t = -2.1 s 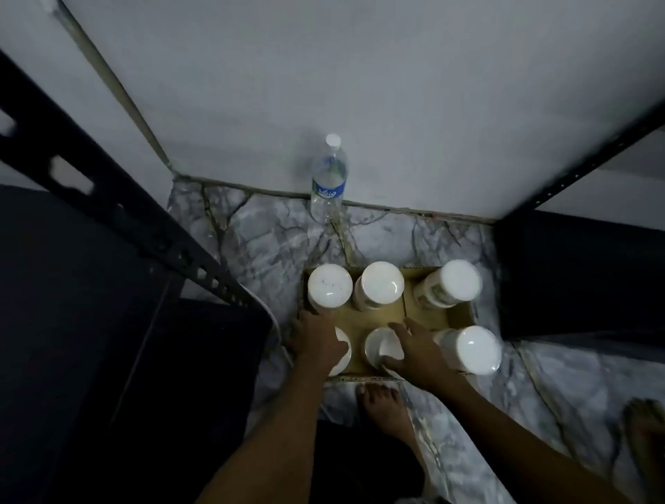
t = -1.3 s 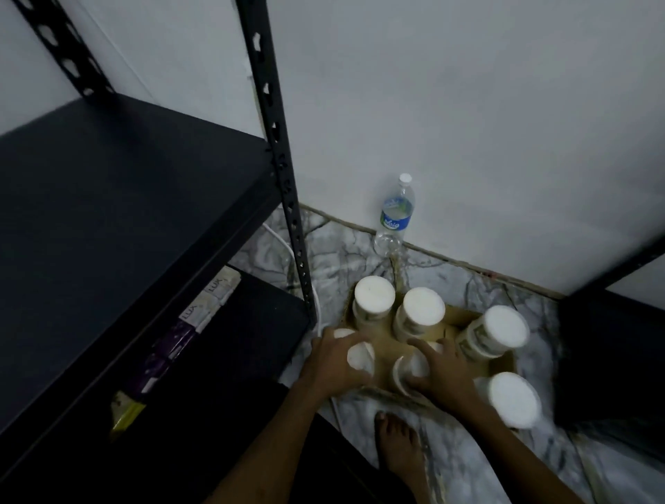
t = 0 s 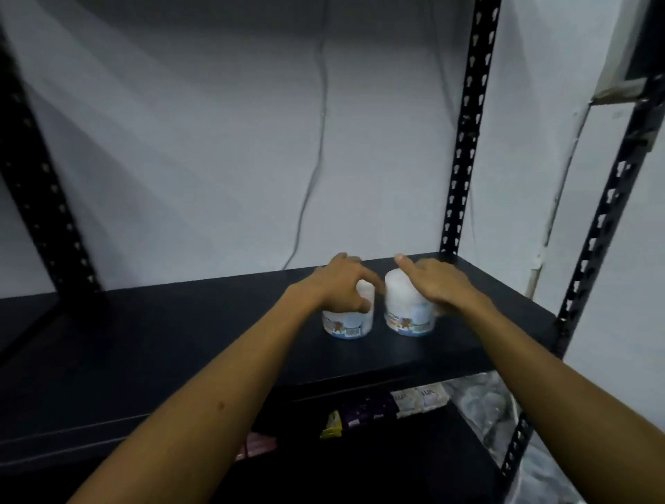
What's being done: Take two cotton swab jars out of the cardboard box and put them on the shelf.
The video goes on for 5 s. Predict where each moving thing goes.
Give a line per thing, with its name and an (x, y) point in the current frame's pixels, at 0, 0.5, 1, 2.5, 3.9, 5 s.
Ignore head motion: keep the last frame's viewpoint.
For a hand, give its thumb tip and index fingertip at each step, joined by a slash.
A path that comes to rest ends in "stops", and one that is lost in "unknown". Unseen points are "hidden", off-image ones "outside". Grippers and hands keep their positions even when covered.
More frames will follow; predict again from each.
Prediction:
white cotton swab jar: (348, 311) (173, 281) (123, 265) (104, 269) stops
white cotton swab jar: (409, 303) (227, 298) (182, 290) (167, 263) stops
left hand: (365, 306)/(384, 291) (154, 311)/(155, 295) (141, 294)/(121, 277) (199, 317)/(201, 314) outside outside
right hand: (398, 250)/(410, 276) (240, 304)/(242, 278) (194, 287)/(208, 262) (264, 324)/(266, 316) outside outside

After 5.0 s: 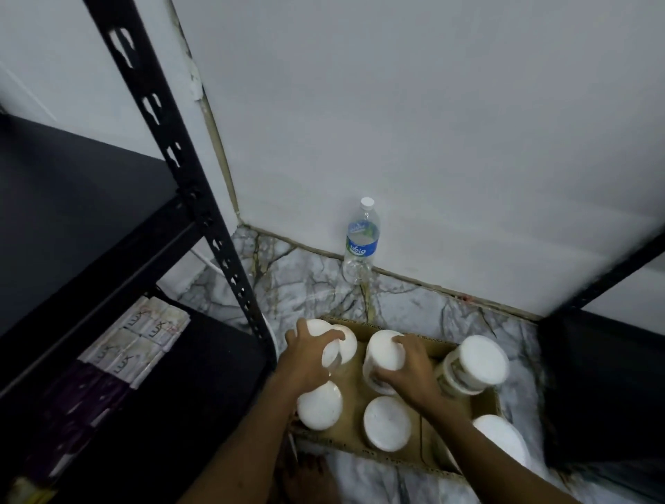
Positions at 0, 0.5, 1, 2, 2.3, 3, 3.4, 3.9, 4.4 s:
white cotton swab jar: (320, 344) (304, 342) outside hidden hidden hidden hidden hidden hidden
white cotton swab jar: (386, 355) (373, 341) outside hidden hidden hidden hidden hidden hidden
left hand: (331, 367)/(342, 333) (326, 373)/(324, 302) unknown
right hand: (374, 371)/(393, 338) (357, 352)/(378, 299) outside/(4, 234) unknown

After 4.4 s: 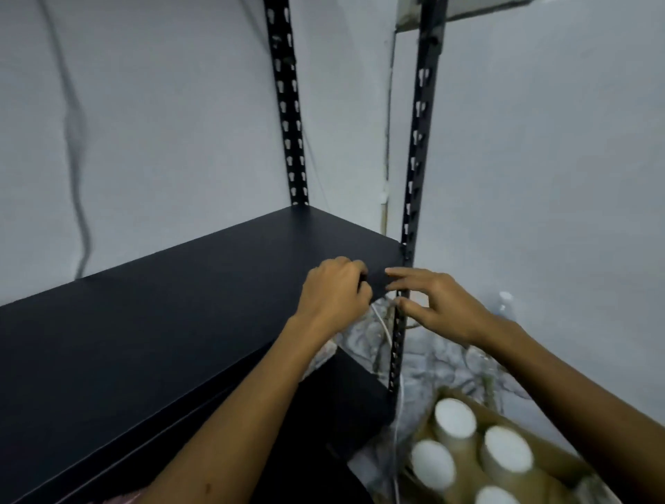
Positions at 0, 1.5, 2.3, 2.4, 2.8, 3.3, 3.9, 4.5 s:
white cotton swab jar: (497, 497) outside (496, 482) (501, 478) (501, 464) (405, 286) (135, 291) outside
white cotton swab jar: hidden outside outside outside outside (481, 301) (195, 274) outside
left hand: (363, 280)/(364, 271) outside outside/(504, 469) outside/(509, 463) (521, 482)/(519, 435) (430, 284)/(430, 232) (157, 276)/(124, 255) outside
right hand: (397, 300)/(385, 286) outside outside outside outside/(584, 476) (469, 306)/(485, 244) (214, 291)/(224, 238) (52, 285)/(60, 251)

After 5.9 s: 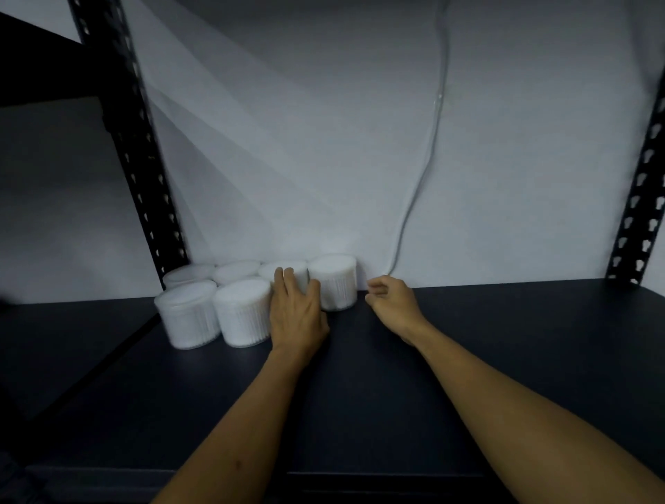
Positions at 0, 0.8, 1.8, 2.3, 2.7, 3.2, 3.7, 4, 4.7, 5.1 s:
left hand: (310, 314)/(309, 299) (435, 332)/(431, 334) outside outside outside outside outside outside outside outside
right hand: (369, 295)/(369, 281) (492, 343)/(484, 341) outside unknown

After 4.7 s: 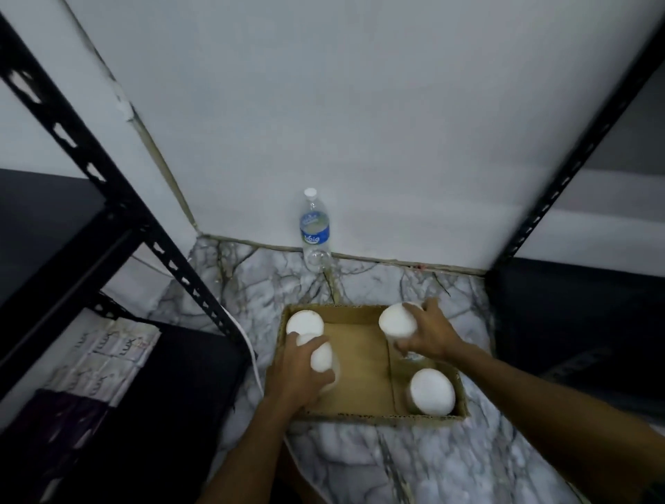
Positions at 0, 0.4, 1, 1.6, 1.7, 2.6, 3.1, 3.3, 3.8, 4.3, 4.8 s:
white cotton swab jar: (321, 363) (283, 346) outside outside outside hidden hidden hidden hidden hidden hidden
white cotton swab jar: (400, 325) (359, 333) (84, 225) outside outside hidden hidden hidden hidden hidden hidden
left hand: (335, 373)/(327, 338) (299, 355)/(285, 310) outside outside outside unknown
right hand: (394, 347)/(407, 301) (344, 348)/(363, 303) (93, 245)/(113, 153) outside outside unknown

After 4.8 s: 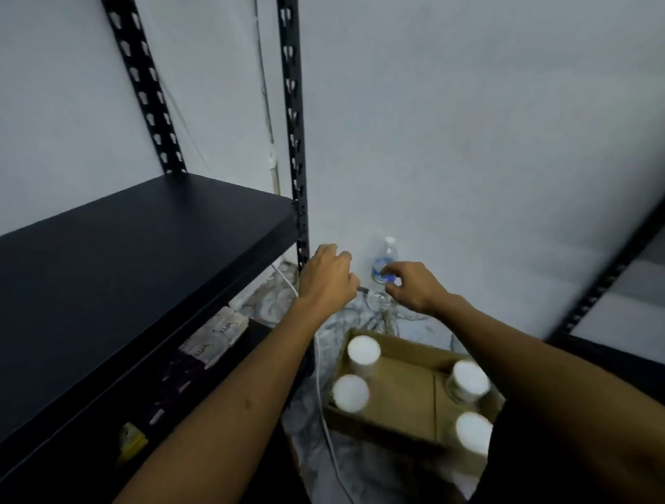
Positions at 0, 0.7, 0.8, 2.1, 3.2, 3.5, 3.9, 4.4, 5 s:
white cotton swab jar: (350, 394) (362, 388) (362, 387) (367, 385) (355, 377) (334, 358) (315, 289) (236, 210) outside
white cotton swab jar: (473, 433) (476, 419) (473, 419) (451, 414) (412, 379) (391, 349) (377, 260) (316, 164) outside
left hand: (347, 271)/(342, 261) (375, 386)/(366, 370) (373, 393)/(363, 374) (378, 411)/(378, 377) (370, 384)/(354, 354) (351, 358)/(330, 328) (329, 278)/(308, 257) (249, 191)/(224, 178) outside
right hand: (388, 284)/(383, 275) (464, 411)/(469, 396) (465, 422)/(473, 403) (434, 428)/(445, 401) (392, 382)/(404, 360) (371, 337)/(383, 321) (352, 247)/(357, 230) (273, 165)/(274, 150) outside

